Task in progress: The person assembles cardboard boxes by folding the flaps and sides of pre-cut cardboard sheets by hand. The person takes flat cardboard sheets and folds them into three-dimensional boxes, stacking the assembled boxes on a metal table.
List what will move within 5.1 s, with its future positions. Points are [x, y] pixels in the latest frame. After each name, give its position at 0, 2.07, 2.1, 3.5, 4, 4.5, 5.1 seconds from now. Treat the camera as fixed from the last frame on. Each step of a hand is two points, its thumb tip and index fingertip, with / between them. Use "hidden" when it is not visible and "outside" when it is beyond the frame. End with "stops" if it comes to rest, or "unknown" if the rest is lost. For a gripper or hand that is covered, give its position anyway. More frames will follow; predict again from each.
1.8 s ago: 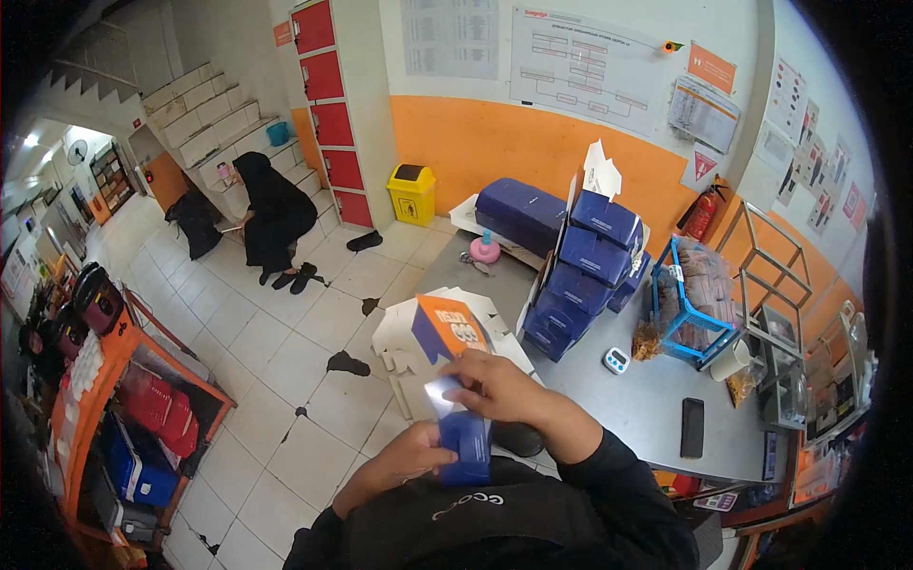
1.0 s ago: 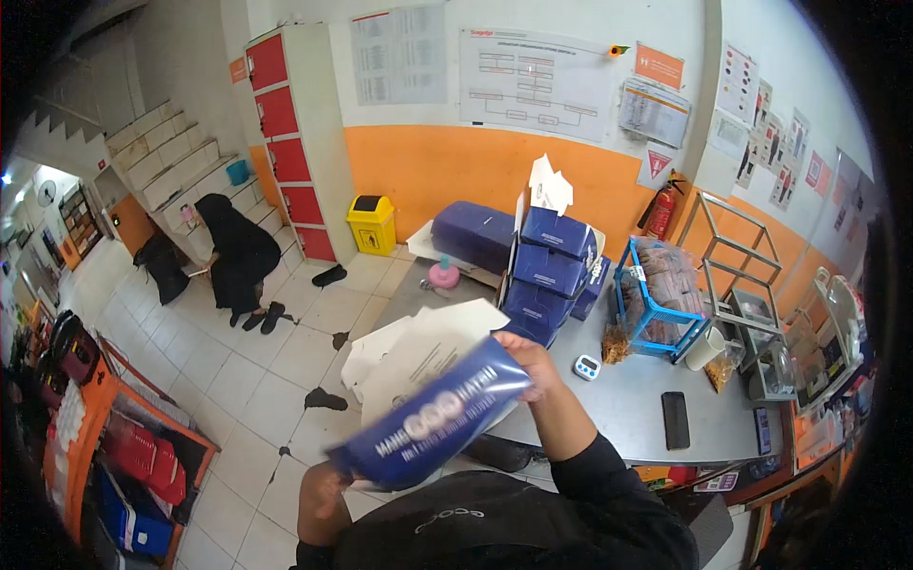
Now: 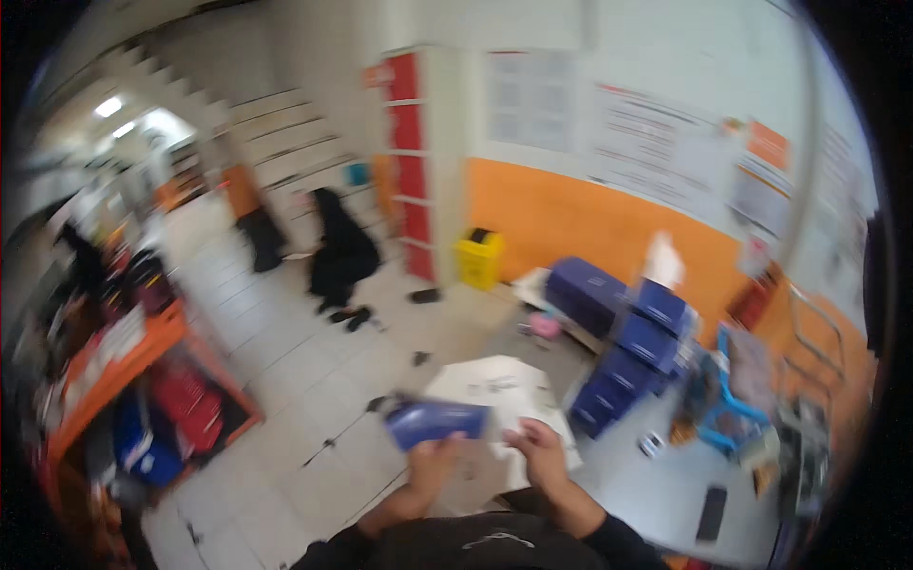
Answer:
blue and white cardboard box: [449, 439] [546, 436] [557, 418] [666, 304] stops
blue and white cardboard box: [485, 382] [485, 382] [485, 382] [527, 413] [527, 401] [467, 418] [379, 461]
left hand: [462, 430]/[460, 438] [377, 413]/[382, 411] [346, 413]/[353, 413] [511, 474]/[506, 458] [499, 466]/[503, 450] [445, 427]/[446, 413] [415, 457]/[421, 448]
right hand: [510, 433]/[516, 421] [574, 445]/[578, 441] [602, 423]/[605, 418] [666, 359]/[665, 351] [526, 440]/[534, 417] [506, 446]/[497, 433] [423, 450]/[414, 434]

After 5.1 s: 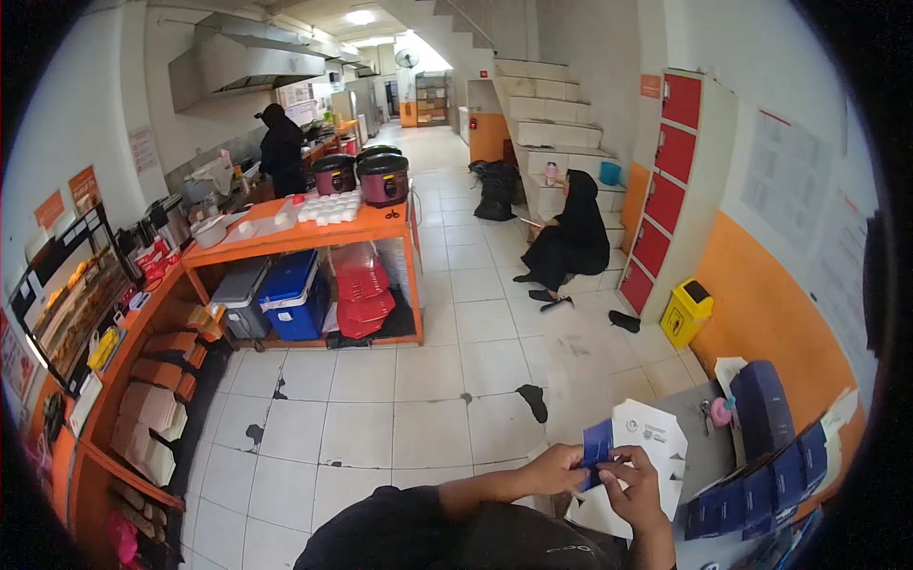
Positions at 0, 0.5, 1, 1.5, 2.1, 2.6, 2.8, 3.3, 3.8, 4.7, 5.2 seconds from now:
blue and white cardboard box: [599, 463] [538, 482] [544, 418] [545, 382] [571, 452] [601, 450] [609, 448] [589, 538] [642, 509] [839, 426] [840, 441]
left hand: [589, 470]/[598, 464] [514, 495]/[535, 494] [449, 409]/[497, 411] [501, 405]/[518, 395] [585, 439]/[588, 440] [622, 470]/[622, 463] [617, 488]/[609, 484] [577, 539]/[593, 533] [545, 396]/[549, 384] [505, 399]/[509, 400] [526, 420]/[530, 420]
right hand: [606, 468]/[611, 451] [556, 455]/[558, 449] [616, 425]/[616, 417] [632, 418]/[625, 402] [642, 455]/[645, 444] [638, 476]/[638, 467] [632, 486]/[637, 473] [622, 514]/[625, 507] [665, 508]/[671, 497] unknown

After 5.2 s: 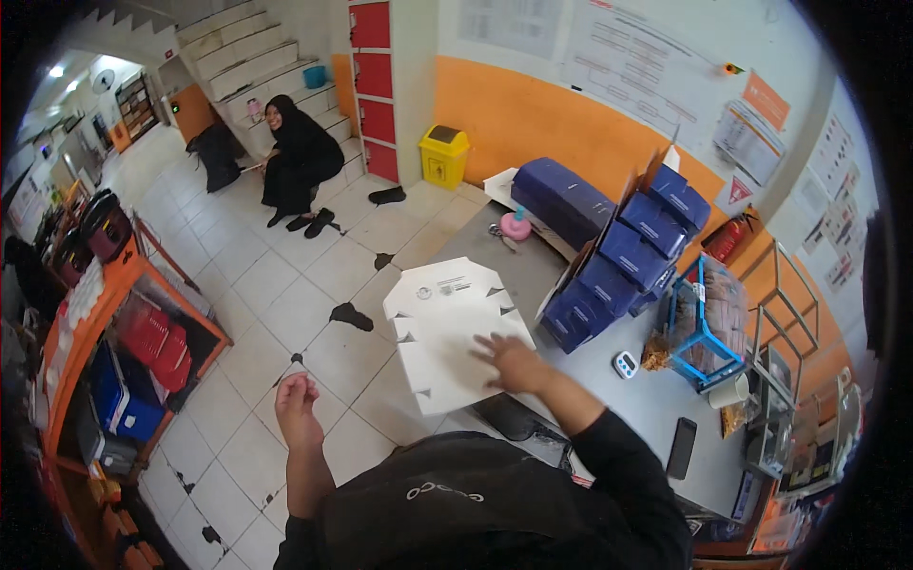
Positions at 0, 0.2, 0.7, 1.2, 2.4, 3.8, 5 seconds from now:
blue and white cardboard box: [456, 332] [455, 334] [449, 333] [490, 278] [447, 417] [328, 347] [337, 394]
left hand: [294, 376]/[300, 372] [294, 375]/[299, 372] [338, 383]/[341, 380] [363, 374]/[350, 355] [425, 419]/[437, 414] [386, 367]/[380, 344] [351, 378]/[346, 356]
right hand: [496, 378]/[479, 342] [482, 400]/[463, 369] [490, 349]/[482, 344] [539, 322]/[531, 317] [448, 406]/[443, 403] [385, 371]/[379, 363] [405, 387]/[389, 378]

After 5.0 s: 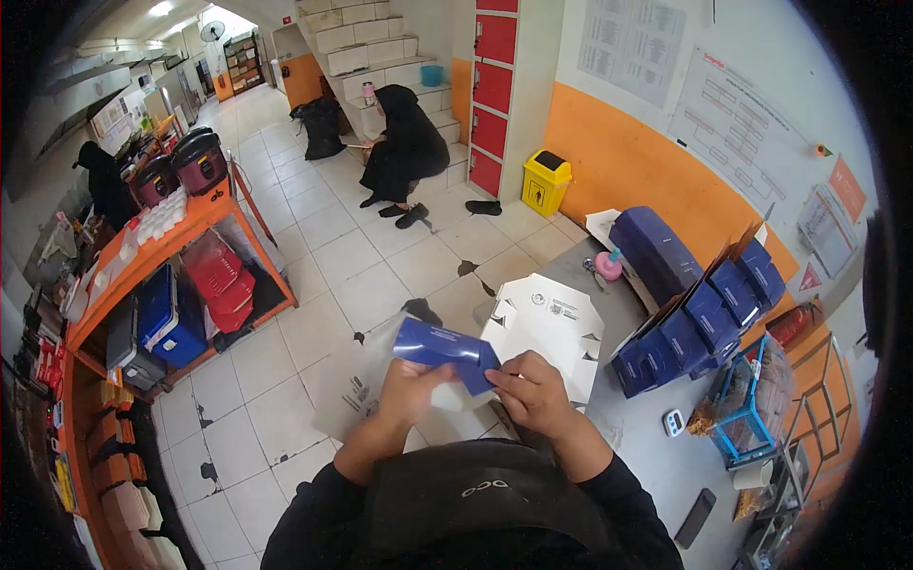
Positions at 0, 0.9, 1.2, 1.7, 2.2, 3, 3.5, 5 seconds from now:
blue and white cardboard box: [425, 373] [495, 419] [471, 400] [484, 292] [801, 224] [759, 260] stops
blue and white cardboard box: [549, 331] [549, 331] [549, 331] [549, 331] [549, 331] [549, 331] [549, 331] [567, 328]
left hand: [449, 361]/[450, 339] [484, 443]/[496, 436] [463, 455]/[484, 428] [477, 378]/[488, 370] [487, 375]/[486, 363] [462, 394]/[459, 384] [508, 398]/[513, 371] [532, 385]/[530, 379]
right hand: [500, 382]/[491, 368] [501, 387]/[494, 379] [509, 422]/[502, 419] [546, 376]/[550, 347] [794, 317]/[793, 302] [780, 305]/[769, 298] [593, 402]/[589, 382] [558, 441]/[559, 428]

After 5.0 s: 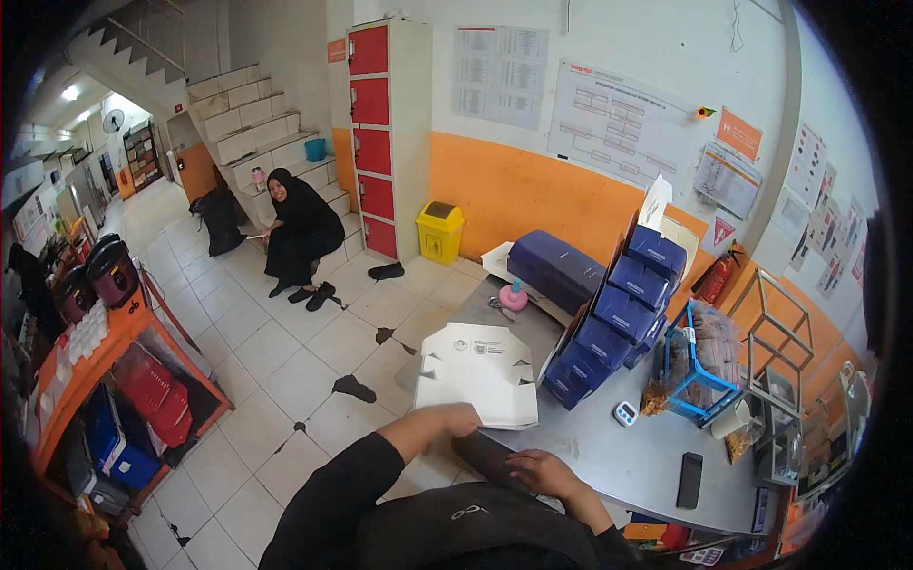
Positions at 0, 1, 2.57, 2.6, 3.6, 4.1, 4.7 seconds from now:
blue and white cardboard box: [476, 375] [471, 348] [460, 460] [459, 460] [383, 359] [388, 384] [400, 393]
left hand: [473, 429]/[470, 424] [443, 389]/[452, 373] [464, 492]/[477, 483] [463, 496]/[476, 486] [396, 425]/[397, 405] [415, 420]/[409, 406] [445, 431]/[443, 424]
right hand: [514, 471]/[510, 460] [509, 423]/[517, 394] [476, 413]/[476, 400] [477, 419]/[476, 408] [441, 435]/[464, 362] [485, 397]/[483, 400] [444, 428]/[443, 413]

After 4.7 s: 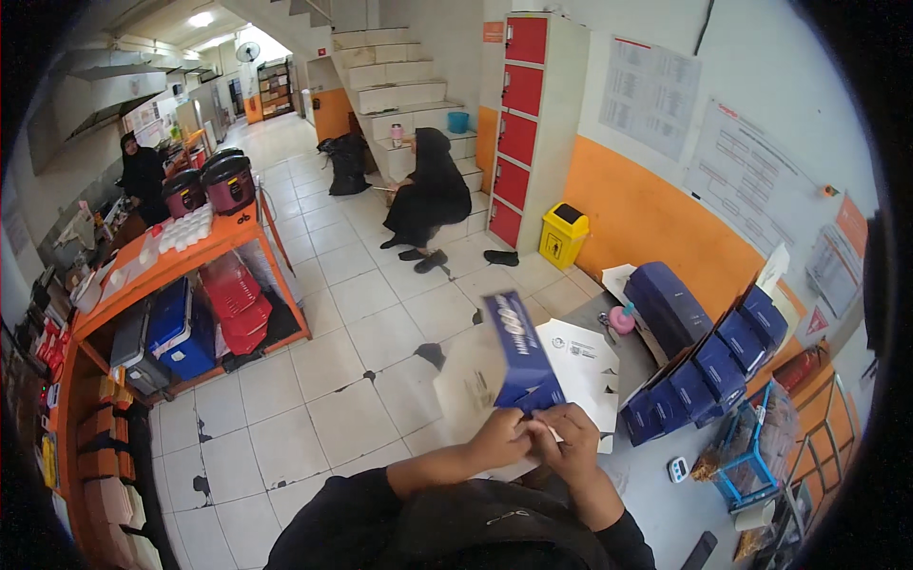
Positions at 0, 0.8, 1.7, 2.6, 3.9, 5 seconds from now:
blue and white cardboard box: [511, 373] [540, 475] [788, 281] stops
blue and white cardboard box: [582, 368] [582, 368] [582, 368] [579, 383] [623, 346] [555, 450]
left hand: [537, 423]/[538, 416] [515, 489]/[522, 478] [409, 376]/[412, 376] [409, 388]/[412, 385] [432, 388]/[432, 381] [520, 451]/[532, 451]
right hand: [542, 419]/[549, 405] [534, 480]/[529, 475] [815, 265]/[820, 268] [587, 411]/[589, 385] [624, 410]/[627, 397] [542, 456]/[534, 449]

